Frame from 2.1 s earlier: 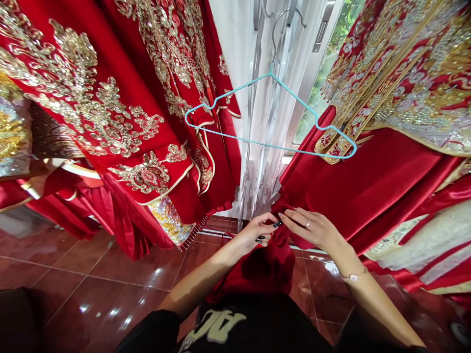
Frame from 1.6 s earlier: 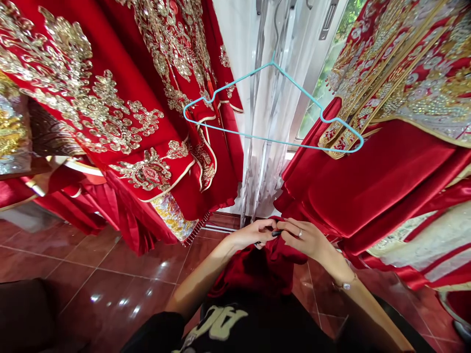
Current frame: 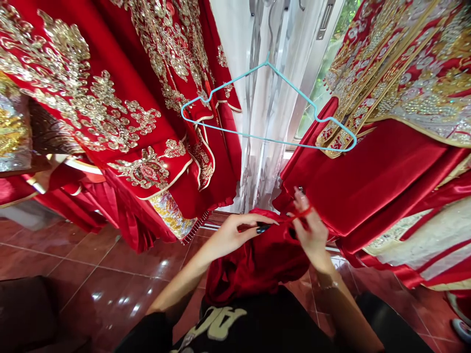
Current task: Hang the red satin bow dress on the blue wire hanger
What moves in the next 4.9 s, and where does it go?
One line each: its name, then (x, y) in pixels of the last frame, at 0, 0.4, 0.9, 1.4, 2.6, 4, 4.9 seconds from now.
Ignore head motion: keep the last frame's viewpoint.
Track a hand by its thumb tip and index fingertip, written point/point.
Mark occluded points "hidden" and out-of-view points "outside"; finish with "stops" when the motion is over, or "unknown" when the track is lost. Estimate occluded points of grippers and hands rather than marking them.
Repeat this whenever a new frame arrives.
red satin bow dress: (258, 259) (274, 238) (271, 220) (245, 224) (241, 213) (253, 211) (249, 213)
left hand: (261, 229)/(270, 227) (194, 221)/(209, 223) (190, 236)/(208, 222) (188, 201)/(184, 204) (189, 101)/(197, 116) (214, 216)/(198, 215) (171, 189)/(160, 190)
right hand: (294, 216)/(299, 198) (352, 183)/(395, 140) (326, 134)/(330, 109) (304, 127)/(313, 123) (324, 114)/(331, 117) (307, 192)/(306, 190) (323, 189)/(340, 172)

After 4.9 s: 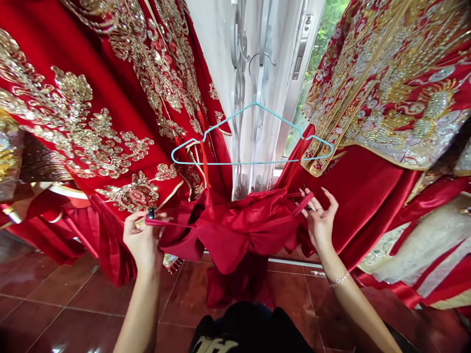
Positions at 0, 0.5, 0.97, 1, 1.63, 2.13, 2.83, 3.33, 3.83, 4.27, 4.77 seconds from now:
red satin bow dress: (239, 235) (251, 226) (254, 219) (256, 219) (248, 218) (246, 220) (252, 217) (253, 218) (257, 217) (257, 218) (246, 212)
left hand: (160, 214)/(148, 216) (164, 180)/(158, 179) (188, 141)/(175, 127) (193, 141)/(181, 126) (207, 148)/(207, 135) (174, 192)/(184, 185) (176, 152)/(157, 165) (226, 115)/(209, 121) (285, 145)/(312, 128) (292, 157)/(311, 148) (197, 244)/(206, 235)
right hand: (309, 207)/(323, 191) (326, 163)/(379, 134) unknown

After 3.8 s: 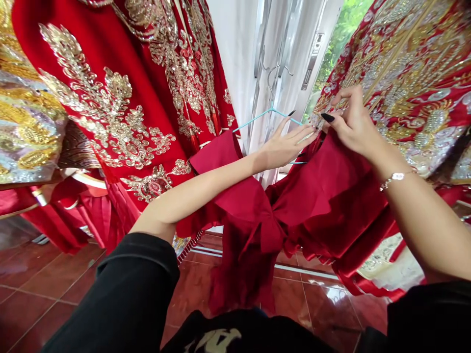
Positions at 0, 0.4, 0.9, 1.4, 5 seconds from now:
red satin bow dress: (265, 214) (265, 215) (256, 208) (257, 211) (257, 213)
left hand: (295, 148)/(321, 134) (301, 160)/(319, 152) (207, 235)/(217, 228) (210, 232)/(218, 223) (221, 173)/(220, 164)
right hand: (317, 116)/(324, 105) (307, 102)/(315, 91) (308, 149)/(323, 122) (317, 157)/(327, 142) (314, 155)/(299, 157)

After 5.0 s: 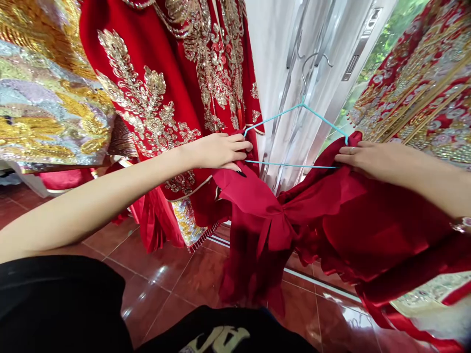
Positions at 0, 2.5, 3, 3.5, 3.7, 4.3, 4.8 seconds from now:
red satin bow dress: (274, 216) (280, 212) (286, 223) (268, 257) (268, 271) (267, 276) (267, 277)
left hand: (241, 171)/(241, 161) (220, 157)/(212, 164) (233, 187)/(227, 192) (225, 235)/(228, 236) (230, 231)/(230, 231) (224, 247)/(223, 249) (224, 255)/(224, 256)
right hand: (349, 159)/(330, 160) (364, 150)/(361, 147) unknown

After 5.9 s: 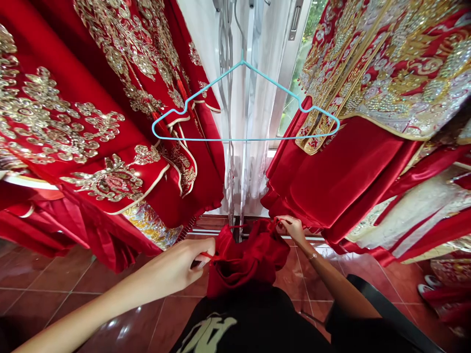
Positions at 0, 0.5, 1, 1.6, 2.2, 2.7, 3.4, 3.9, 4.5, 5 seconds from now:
red satin bow dress: (247, 259) (242, 256) (238, 251) (235, 253) (243, 255) (243, 254) (253, 221) (232, 227) (230, 221) (239, 216)
left hand: (198, 262)/(198, 266) (183, 258)/(183, 262) (162, 241)/(164, 247) (173, 227)/(175, 237) (190, 229)/(188, 231) (197, 221)/(184, 223) (161, 165)/(165, 178) (160, 161)/(167, 163) (188, 116)/(192, 111) (194, 204)/(199, 202)
right hand: (275, 223)/(277, 218) (279, 212)/(276, 210) (301, 203)/(292, 195) (300, 201)/(313, 200) (303, 215)/(307, 213) (304, 215)/(308, 210) (328, 117)/(341, 102) (312, 111)/(311, 112) (304, 115)/(308, 118) (314, 168)/(319, 156)

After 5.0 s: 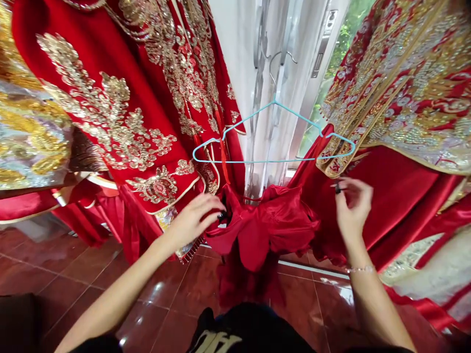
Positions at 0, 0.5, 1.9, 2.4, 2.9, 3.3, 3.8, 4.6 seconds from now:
red satin bow dress: (259, 230) (257, 230) (257, 225) (264, 212) (260, 209) (258, 207) (260, 198) (273, 205)
left hand: (219, 213)/(224, 212) (212, 230)/(204, 234) (189, 174)/(171, 168) (217, 128)/(199, 110) unknown
right hand: (336, 192)/(342, 180) (319, 218)/(318, 216) (336, 198)/(385, 179) (326, 157)/(383, 87) (337, 155)/(346, 124) (331, 182)/(330, 171) (354, 125)/(364, 119) (347, 111)/(363, 98)

